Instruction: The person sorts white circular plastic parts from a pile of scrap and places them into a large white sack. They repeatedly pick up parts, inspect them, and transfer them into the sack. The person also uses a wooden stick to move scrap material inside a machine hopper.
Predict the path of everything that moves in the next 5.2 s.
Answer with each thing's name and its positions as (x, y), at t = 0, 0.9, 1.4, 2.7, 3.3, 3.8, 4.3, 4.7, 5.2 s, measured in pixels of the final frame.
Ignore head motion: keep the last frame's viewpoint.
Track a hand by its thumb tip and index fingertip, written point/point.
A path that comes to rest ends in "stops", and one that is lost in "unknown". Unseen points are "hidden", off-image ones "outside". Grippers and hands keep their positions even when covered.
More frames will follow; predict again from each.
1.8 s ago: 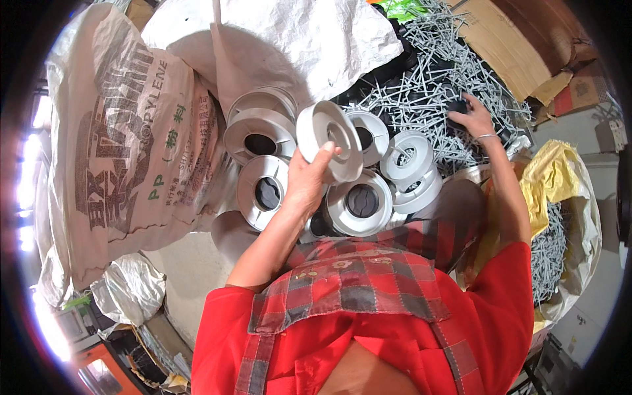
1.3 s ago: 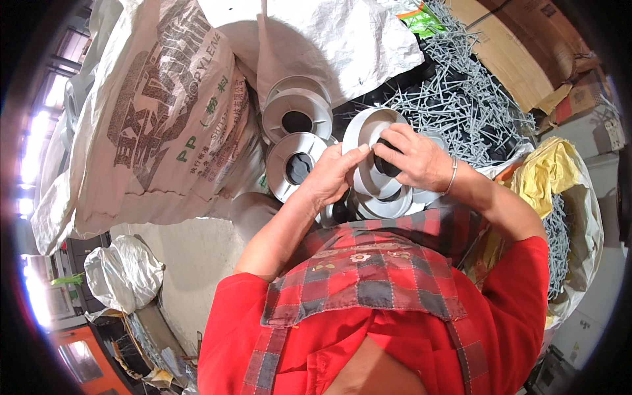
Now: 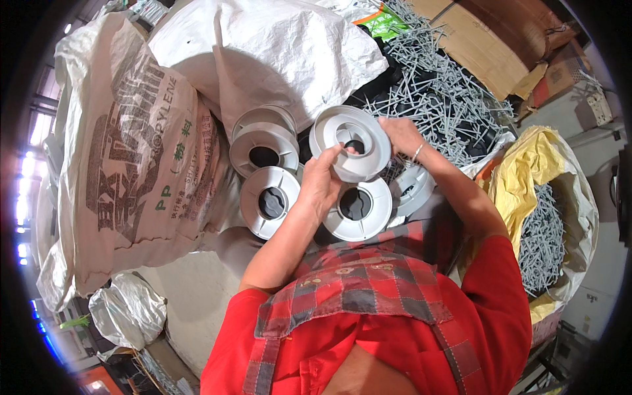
white plastic ring: (350, 144) (334, 138) (328, 138) (349, 182) (392, 154) (392, 154) hidden hidden hidden
white plastic ring: (411, 187) (411, 187) (411, 187) (430, 163) (355, 155) (321, 158) (338, 154) (337, 180) (336, 170)
black plastic cap: hidden (398, 86) (350, 138) (348, 181) hidden hidden hidden hidden hidden
black plastic cap: hidden hidden hidden hidden hidden hidden (368, 141) (355, 175) (359, 164)
left hand: (338, 146)/(346, 143) (338, 146)/(339, 140) (327, 159)/(333, 153) (350, 222)/(350, 194) (355, 189)/(343, 159) (330, 166)/(323, 154) (326, 156)/(337, 148) (320, 171)/(333, 174) (345, 185)/(339, 166)
right hand: (384, 123)/(389, 132) (410, 90)/(409, 86) (343, 166)/(353, 111) (433, 145)/(445, 140) (403, 122)/(408, 125) (418, 152)/(413, 146) (373, 126)/(377, 124) (366, 194)/(343, 152) (358, 180)/(352, 150)

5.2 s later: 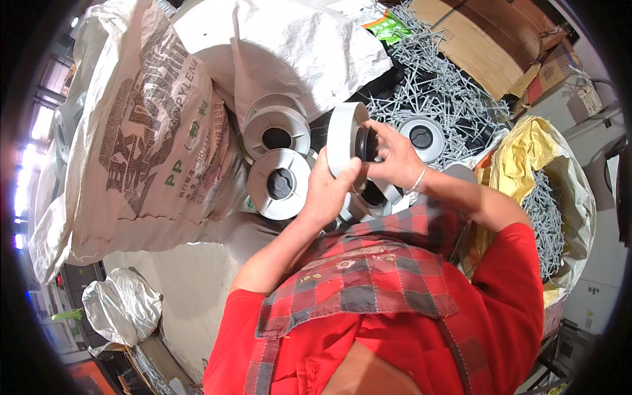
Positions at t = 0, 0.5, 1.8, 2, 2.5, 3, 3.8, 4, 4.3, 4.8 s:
white plastic ring: (348, 144) (374, 149) (366, 160) (367, 165) (374, 168) (407, 179) hidden hidden hidden hidden
white plastic ring with black cap: (421, 138) (421, 138) (408, 137) (401, 134) (405, 135) (469, 141) hidden hidden hidden hidden
white plastic ring with black cap: (280, 184) (280, 184) (280, 184) (280, 184) (280, 184) (280, 184) (280, 184) (280, 184) (274, 188) (311, 169)
black plastic cap: (366, 144) hidden (376, 157) (371, 161) (375, 165) (410, 195) hidden hidden hidden hidden
left hand: (356, 159)/(348, 144) (376, 194)/(360, 148) (355, 164)/(356, 166) (352, 181)/(352, 176) (371, 192)/(367, 188) (392, 207)/(379, 172) unknown
right hand: (366, 158)/(360, 131) (391, 128)/(362, 152) (418, 133)/(432, 127) (410, 133)/(419, 124) (413, 146)/(413, 141) (462, 168)/(465, 152) unknown

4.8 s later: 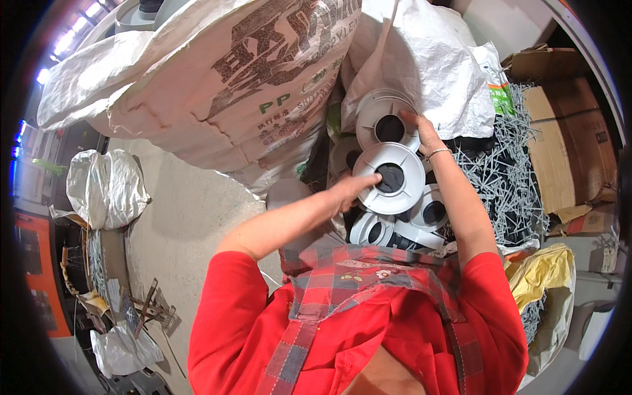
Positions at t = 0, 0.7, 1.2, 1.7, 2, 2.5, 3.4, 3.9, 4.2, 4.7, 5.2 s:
white plastic ring with black cap: (389, 178) (375, 186) hidden hidden hidden hidden hidden hidden hidden hidden hidden
stack of white plastic rings: (388, 122) (392, 128) (372, 109) (389, 123) outside hidden hidden hidden hidden hidden hidden
white plastic ring with black cap: hidden hidden (376, 200) (376, 200) (376, 200) (376, 200) (384, 200) (364, 155) (373, 149) (386, 177) (387, 188)
white plastic ring with black cap: (431, 209) (431, 209) (431, 209) (431, 209) (431, 209) (431, 209) (433, 209) (442, 174) (436, 174) (458, 173) (425, 188)
large white printed woven sack: (242, 84) (242, 84) (242, 84) (242, 84) (242, 84) (224, 79) (233, 86) stops
left hand: (378, 178)/(374, 182) (363, 183)/(365, 155) (350, 112)/(331, 103) (382, 182)/(348, 118) (359, 79)/outside (140, 19)/outside (364, 217)/(379, 180) (343, 148)/(336, 151) (346, 153)/(329, 148) (367, 167)/(353, 151) (383, 220)/(379, 186)
right hand: (404, 113)/(399, 109) (411, 113)/(398, 113) (419, 114)/(400, 119) (448, 121)/(432, 113) (569, 45)/(534, 7) outside (437, 207)/(451, 181) (448, 178)/(457, 183) (444, 172)/(443, 176) (449, 174)/(473, 172) (413, 197)/(443, 185)

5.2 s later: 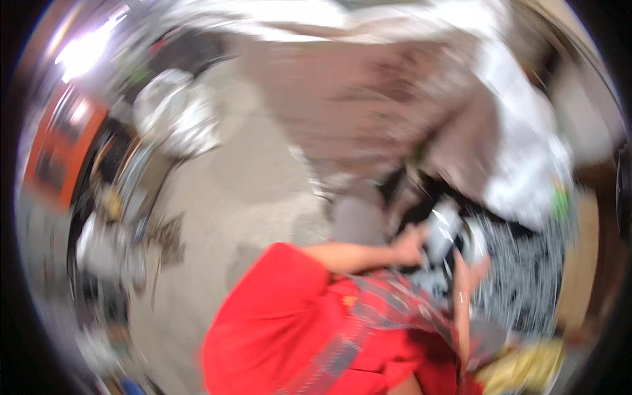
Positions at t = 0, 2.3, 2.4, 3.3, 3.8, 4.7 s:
white plastic ring: (446, 286) (446, 286) (446, 286) (431, 276) (420, 222) (432, 242)
left hand: (425, 259)/(434, 228) (407, 22)/outside (413, 88)/(424, 73) (417, 276)/(434, 267) (409, 209)/(412, 209) (427, 245)/(433, 242)
right hand: (457, 251)/(486, 252) (537, 102)/(543, 77) (524, 138)/(532, 115) (443, 254)/(442, 258) (435, 255)/(442, 255) (433, 258)/(459, 239)

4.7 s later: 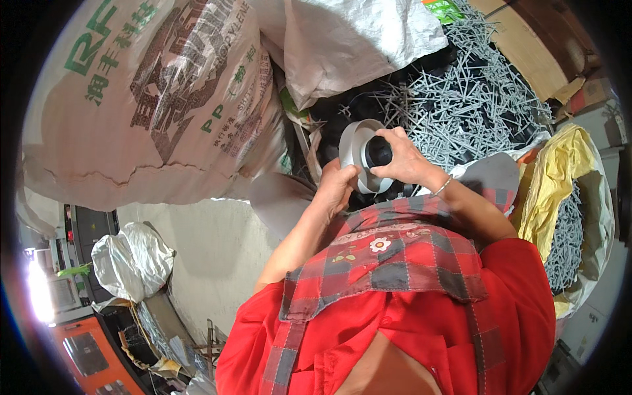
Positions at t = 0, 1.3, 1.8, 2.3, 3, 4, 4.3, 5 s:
white plastic ring: (365, 156) (413, 153) (400, 151) (434, 86) hidden hidden hidden hidden
black plastic cap: (378, 152) (408, 152) (395, 149) (284, 111) hidden hidden hidden hidden
large white printed woven sack: (163, 99) (163, 99) (163, 99) (163, 99) (163, 99) (163, 99) (163, 99) (143, 67)
left hand: (356, 168)/(361, 158) (325, 198)/(316, 188) (307, 204)/(298, 197) (486, 94)/(448, 85) unknown
right hand: (375, 171)/(380, 132) (426, 138)/(411, 141) (413, 141)/(403, 150) (460, 126)/(447, 108) unknown

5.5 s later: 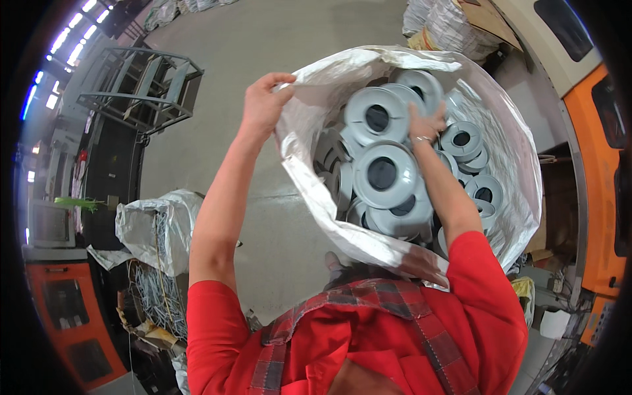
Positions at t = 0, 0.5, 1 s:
large white printed woven sack: (407, 166) (386, 164) (333, 198)
left hand: (287, 86)/(286, 76) (304, 171)/(275, 160) (268, 277)/(264, 266)
right hand: (411, 103)/(444, 103) (377, 174)/(384, 152) (334, 117)/(331, 110)

